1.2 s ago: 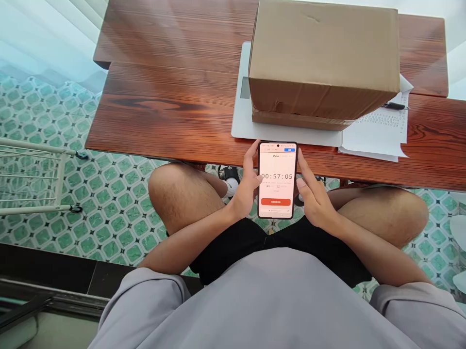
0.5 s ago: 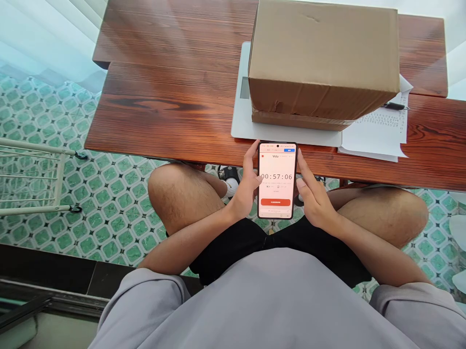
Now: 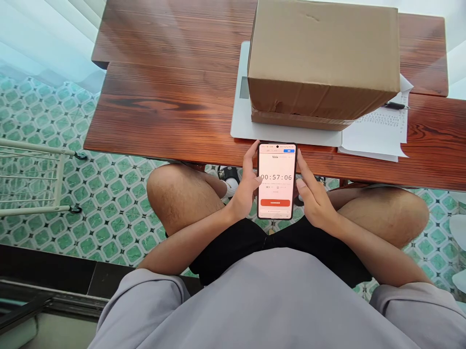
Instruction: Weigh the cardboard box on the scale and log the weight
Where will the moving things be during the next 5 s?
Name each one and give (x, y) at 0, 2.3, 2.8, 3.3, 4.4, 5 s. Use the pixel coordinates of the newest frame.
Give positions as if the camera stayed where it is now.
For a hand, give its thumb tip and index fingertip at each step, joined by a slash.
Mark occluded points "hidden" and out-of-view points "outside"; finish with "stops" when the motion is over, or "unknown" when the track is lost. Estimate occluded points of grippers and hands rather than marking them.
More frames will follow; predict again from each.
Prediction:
smartphone: (277, 181) hidden hidden hidden (266, 186) (266, 186)
right hand: (298, 181)/(299, 151) (366, 169)/(322, 165) (359, 166)/(321, 162) (355, 161)/(324, 166) (378, 103)/(376, 79) (381, 109)/(365, 97)

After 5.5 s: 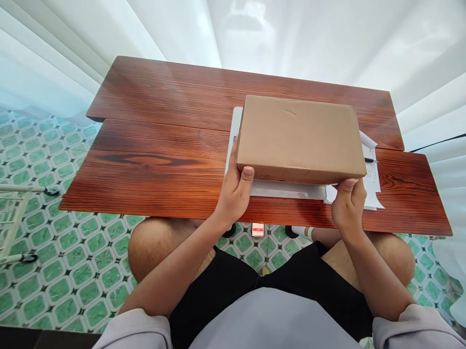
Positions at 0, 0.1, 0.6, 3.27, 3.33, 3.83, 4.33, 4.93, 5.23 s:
left hand: (249, 167)/(252, 141) (249, 166)/(251, 142) (246, 167)/(248, 139) (300, 241)/(306, 239) (301, 241)/(307, 239) (298, 235)/(305, 235) stops
right hand: (346, 178)/(332, 176) (336, 178)/(333, 176) (330, 178)/(333, 175) (293, 224)/(295, 232) stops

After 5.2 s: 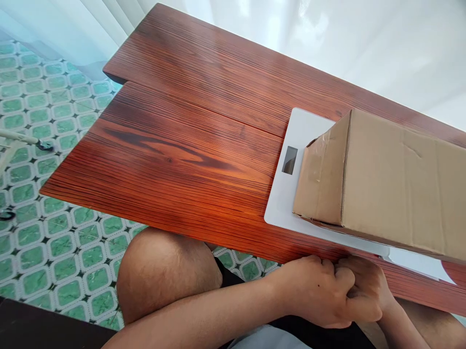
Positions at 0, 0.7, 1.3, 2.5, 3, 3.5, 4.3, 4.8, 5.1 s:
brown cardboard box: (391, 182) (391, 182) (391, 182) (391, 182) (391, 182) (391, 182) (395, 189) (396, 189) (404, 191)
left hand: (352, 302)/(355, 298) (349, 299)/(350, 301) (353, 302)/(351, 299) (354, 303)/(355, 294) (355, 306)/(346, 293) (376, 336)/(391, 335) (327, 210)/(317, 170) (334, 222)/(323, 171) (343, 225)/(324, 171)
right hand: (338, 274)/(335, 283) (338, 276)/(334, 283) (337, 274)/(331, 278) (336, 270)/(336, 279) (333, 286)/(337, 283) outside/(447, 330) outside/(437, 213) (462, 256)/(410, 225) outside/(424, 238)

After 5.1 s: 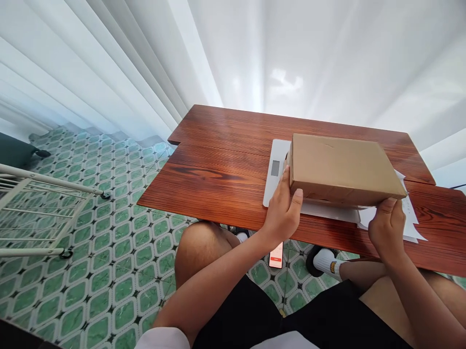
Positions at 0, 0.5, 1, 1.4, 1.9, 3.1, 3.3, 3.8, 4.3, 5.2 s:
brown cardboard box: (344, 170) (339, 158) (281, 144) (230, 145) (221, 156) (214, 158) stops
black pen: (385, 187) (385, 187) (385, 187) (385, 187) (385, 187) (385, 187) (385, 187) (385, 187) (385, 187) (444, 210)
left hand: (300, 188)/(290, 165) (290, 182)/(279, 156) (228, 167)/(230, 150) (165, 158)/(190, 152) (162, 158)/(181, 162) (181, 183)/(175, 162) (248, 199)/(257, 194) (322, 251)/(328, 250) (395, 275)/(402, 270) (396, 261)/(414, 255)
right hand: (391, 197)/(379, 202) (392, 186)/(382, 192) (318, 164)/(321, 171) (261, 163)/(268, 157) (250, 170)/(257, 163) (251, 186)/(260, 151) (272, 184)/(269, 169) (360, 189)/(355, 193) (398, 192)/(390, 179) (400, 189)/(399, 187)

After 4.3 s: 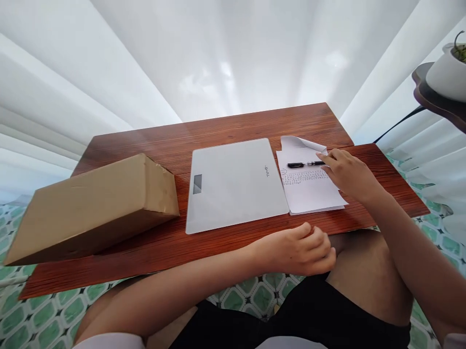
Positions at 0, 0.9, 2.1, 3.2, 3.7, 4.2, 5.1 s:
black pen: (307, 164) (354, 174) (338, 171) (339, 169) (335, 184) (315, 167) (298, 167)
left hand: (323, 258)/(329, 249) (330, 236)/(343, 225) (330, 234)/(334, 223) (330, 233)/(334, 222) (330, 231)/(334, 221) (329, 234)/(335, 223) (291, 205)/(306, 200)
right hand: (323, 167)/(316, 155) (318, 165)/(318, 164) (303, 172)/(313, 181) (304, 172)/(313, 181) (304, 173)/(313, 180) (326, 161)/(321, 156) (311, 156)/(305, 162)

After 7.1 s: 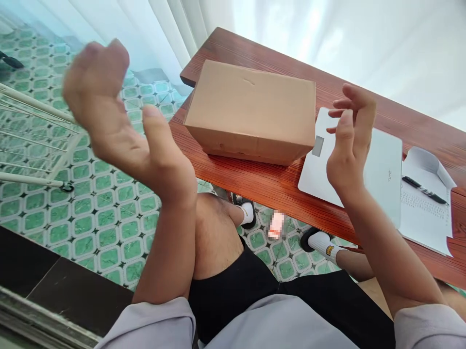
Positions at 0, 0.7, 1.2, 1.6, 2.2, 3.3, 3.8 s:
brown cardboard box: (253, 111) (256, 111) (254, 111) (253, 112) (252, 106) (298, 88) (404, 98)
left hand: (162, 120)/(125, 53) (204, 110)/(189, 87) (206, 117)/(190, 91) (205, 120)/(191, 91) (200, 118)/(183, 87) (242, 107)/(228, 61) (359, 110)/(346, 54)
right hand: (346, 115)/(338, 89) (305, 129)/(315, 100) (305, 129)/(315, 101) (303, 130)/(312, 101) (305, 130)/(315, 98) (334, 152)/(404, 83) (433, 173)/outside

